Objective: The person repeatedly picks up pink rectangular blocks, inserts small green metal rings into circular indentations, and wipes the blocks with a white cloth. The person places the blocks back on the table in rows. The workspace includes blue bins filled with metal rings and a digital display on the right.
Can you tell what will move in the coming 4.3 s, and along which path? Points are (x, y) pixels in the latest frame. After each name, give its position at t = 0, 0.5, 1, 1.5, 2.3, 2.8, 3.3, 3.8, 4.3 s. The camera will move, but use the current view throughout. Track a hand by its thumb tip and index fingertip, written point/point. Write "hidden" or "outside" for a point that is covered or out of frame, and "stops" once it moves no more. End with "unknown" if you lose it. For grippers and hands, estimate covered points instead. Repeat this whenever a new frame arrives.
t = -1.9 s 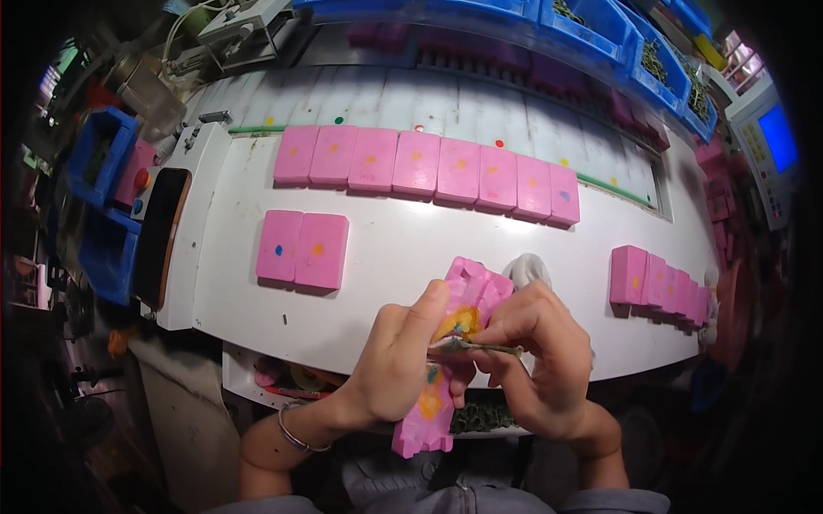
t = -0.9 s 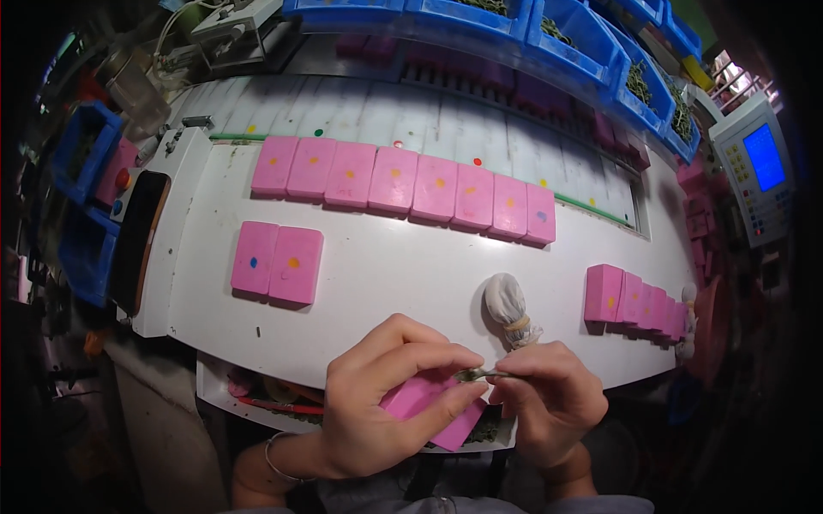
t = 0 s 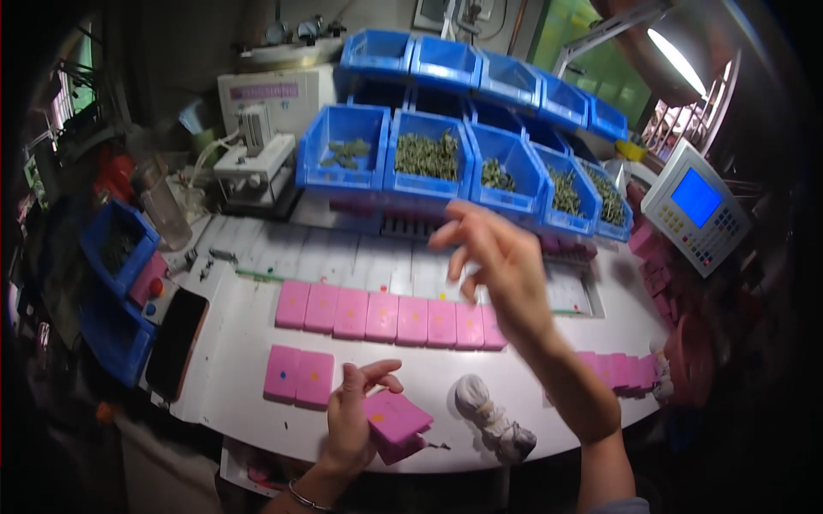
pink rubber mold block with yellow dot: (396, 424) (445, 434) (431, 426) (432, 431) (456, 432) (372, 363) (259, 217) (255, 223) (255, 223)
pink rubber mold block with yellow dot: (314, 378) (314, 378) (314, 378) (314, 378) (314, 378) (314, 378) (314, 378) (362, 385) (405, 416)
white tied cloth pouch: (492, 418) (480, 393) (454, 414) (450, 416) (494, 419) stops
left hand: (343, 362)/(394, 366) (419, 405)/(457, 388) (416, 382)/(432, 377) (417, 383)/(437, 375) (434, 417)/(458, 388) (360, 334)/(376, 327) (262, 225)/(247, 221) (370, 383)/(357, 377) (376, 378)/(429, 395)
right hand: (460, 226)/(443, 224) (452, 376)/(430, 388) (471, 456)/(443, 422) (483, 461)/(445, 422) (462, 444)/(462, 404) (417, 404)/(449, 345) (407, 406)/(403, 380) (368, 415)/(372, 346) (408, 482)/(404, 468)

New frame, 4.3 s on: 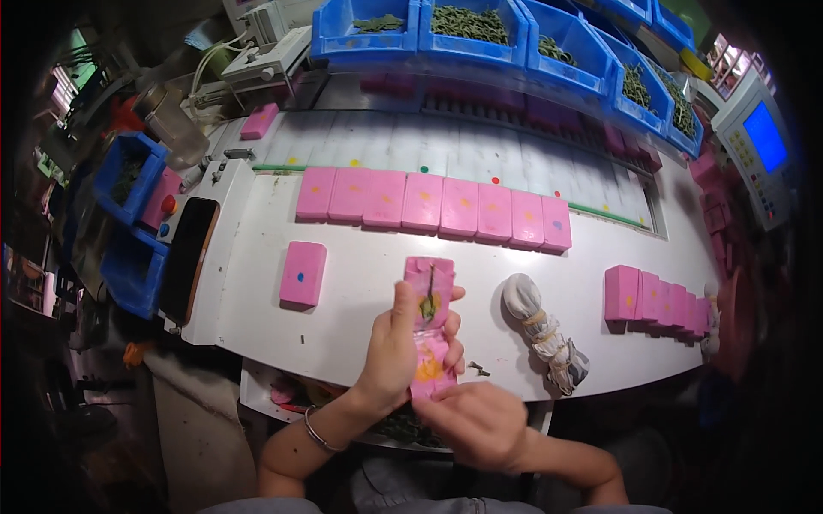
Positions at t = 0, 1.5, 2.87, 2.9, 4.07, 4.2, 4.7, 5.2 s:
pink rubber mold block with yellow dot: (431, 329) (459, 384) (447, 392) (449, 392) (457, 354) (461, 350) (458, 354) (489, 316)
white tied cloth pouch: (543, 332) (543, 332) (543, 332) (543, 332) (523, 316) (533, 304) (490, 335) (493, 369)
small green ring with stem: (428, 305) (496, 369) (468, 363) (468, 364) hidden hidden hidden hidden
left hand: (394, 280)/(461, 303) (461, 312)/(501, 376) (474, 375)/(483, 359) (472, 373)/(481, 357) (433, 294)/(470, 295) (435, 293)/(467, 292) (446, 295)/(470, 289) (464, 297)/(478, 276)
right hand: (429, 416)/(424, 399) (495, 372)/(500, 364) (501, 377)/(493, 368) (500, 373)/(493, 354) (535, 358)/(534, 306) (530, 372)/(526, 318) (515, 386)/(483, 345) (511, 412)/(482, 370)

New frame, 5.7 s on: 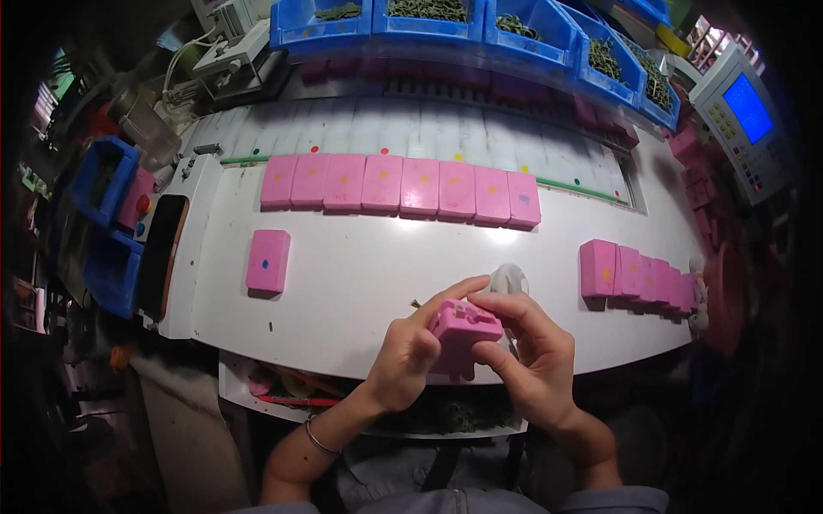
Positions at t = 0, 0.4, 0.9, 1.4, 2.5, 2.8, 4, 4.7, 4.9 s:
pink rubber mold block with yellow dot: (462, 339) (401, 295) (239, 107) (231, 115) stops
pink rubber mold block with blue dot: (267, 261) (267, 261) (267, 261) (328, 281) (431, 365) (427, 365) (428, 390) stops
small green ring with stem: hidden hidden hidden hidden (440, 341) (445, 344) (476, 365) (455, 379) (453, 381)
left hand: (440, 326)/(476, 281) (397, 265)/(420, 255) (244, 108)/(227, 112) (346, 305)/(312, 247) (412, 313)/(456, 357) (406, 316)/(448, 365) (463, 380)/(459, 349) (466, 386)/(462, 365) (465, 386)/(462, 369)
right hand: (471, 347)/(477, 304) (432, 320)/(443, 271) (413, 346)/(406, 319) (379, 338)/(383, 269) (474, 303)/(464, 310) (450, 349)/(453, 339) (488, 368)/(475, 349) (478, 379)/(487, 366) (477, 385)/(476, 384)

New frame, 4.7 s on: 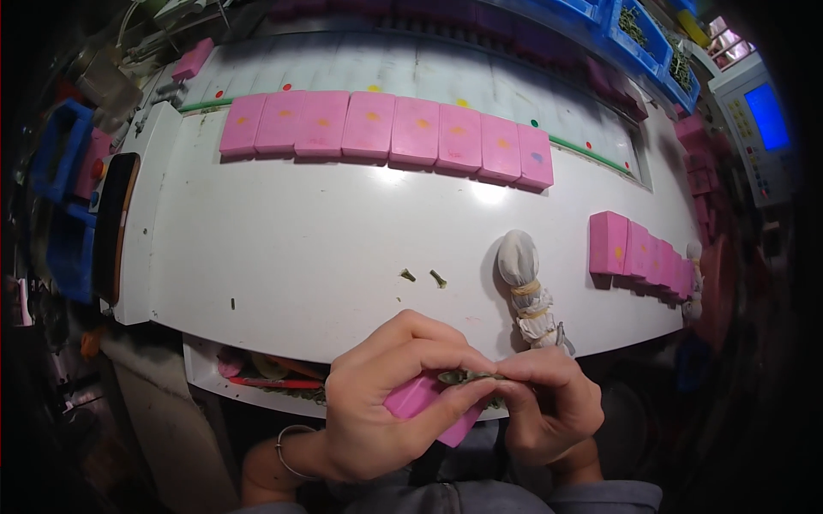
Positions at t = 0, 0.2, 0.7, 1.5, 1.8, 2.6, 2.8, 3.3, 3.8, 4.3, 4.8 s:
pink rubber mold block with blue dot: (435, 409) (434, 410) (414, 395) (379, 337) (404, 358) (450, 333) (445, 323) (457, 329) (478, 273) (488, 323) (259, 126)
white tied cloth pouch: (530, 293) (530, 293) (530, 293) (530, 293) (530, 293) (488, 295) (514, 289) (487, 298) (462, 330) (536, 298) (536, 298)
left hand: (476, 385)/(475, 361) (475, 384)/(474, 367) (469, 381)/(473, 359) (305, 233)/(378, 231) (312, 236)/(411, 213) (418, 253)/(445, 224) (419, 250)/(460, 255) (439, 250)/(464, 245) (417, 260)/(465, 229) (470, 302)/(491, 251) (263, 89)/(300, 109)
right hand: (490, 375)/(503, 361) (488, 382)/(486, 380) (496, 366)/(507, 418) outside (434, 308)/(416, 280) (504, 352)/(482, 307) (507, 355)/(497, 305) (506, 356)/(483, 308) (495, 389)/(466, 343) (489, 331)/(497, 283) (428, 326)/(447, 249)

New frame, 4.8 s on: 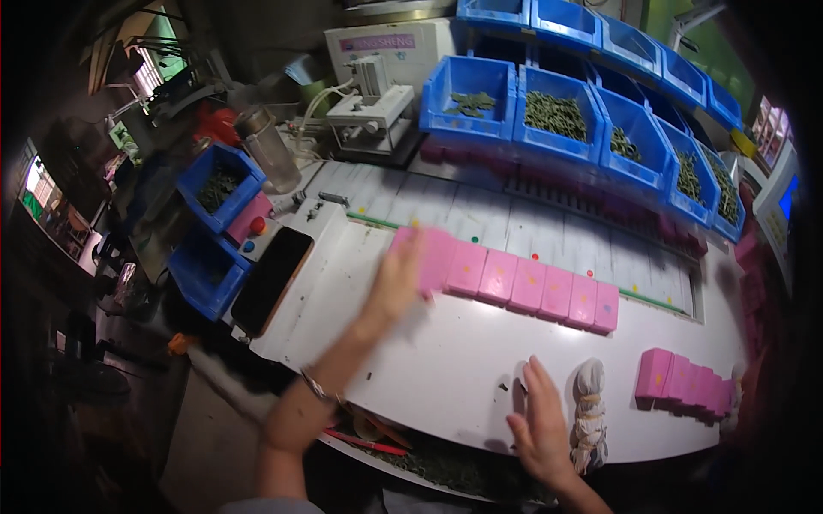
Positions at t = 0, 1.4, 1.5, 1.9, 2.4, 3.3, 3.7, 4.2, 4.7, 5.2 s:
pink rubber mold block with blue dot: (418, 261) (345, 170) (345, 170) (345, 170) (345, 170) (345, 170) (345, 170) (345, 170) hidden hidden
pink rubber mold block with blue smudge: (606, 307) (606, 307) (606, 307) (606, 307) (606, 307) (606, 307) (606, 307) (594, 298) (592, 367) (515, 422)
bunch of pink mold blocks: hidden hidden hidden hidden (659, 227) (672, 314) (665, 335) (658, 326) (669, 324) (669, 324)
left hand: (423, 234)/(442, 250) (486, 474)/(516, 435) (502, 438)/(533, 402) (596, 267)/(604, 230) (637, 225)/(641, 199) (673, 334)/(680, 287) (657, 354)/(666, 306) (611, 315)/(600, 266) (575, 400)/(583, 344) (498, 440)/(520, 392)
right hand: (503, 421)/(528, 369) (604, 395)/(607, 377) (631, 371)/(631, 356) (676, 279)/(685, 258) (656, 223)/(664, 204) (691, 323)/(700, 294) (672, 365)/(686, 318) (682, 340)/(706, 300) (591, 411)/(607, 403) (488, 445)/(525, 437)

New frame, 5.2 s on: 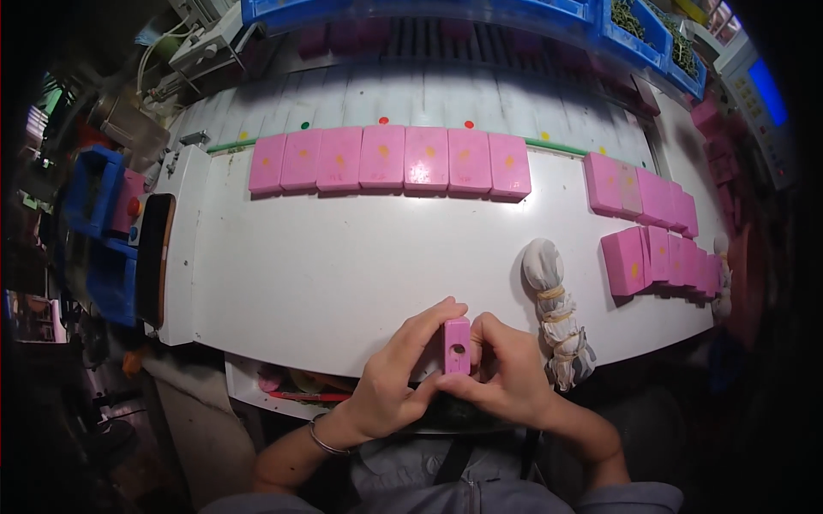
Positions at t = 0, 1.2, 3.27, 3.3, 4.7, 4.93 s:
pink rubber mold block with blue smudge: (457, 348) (462, 378) (454, 427) (456, 426) (456, 437) (456, 436)
small green ring with stem: hidden (478, 336) (488, 408) (490, 407) (498, 422) (502, 418)
left hand: (447, 369)/(455, 305) (450, 332)/(491, 353) (494, 407)/(490, 390) (493, 406)/(490, 388) (481, 424)/(494, 399) (486, 412)/(497, 392)
right hand: (431, 381)/(479, 360) (492, 358)/(495, 312) (518, 404)/(523, 397) (520, 401)/(524, 395) (500, 424)/(514, 402) (510, 419)/(525, 400)

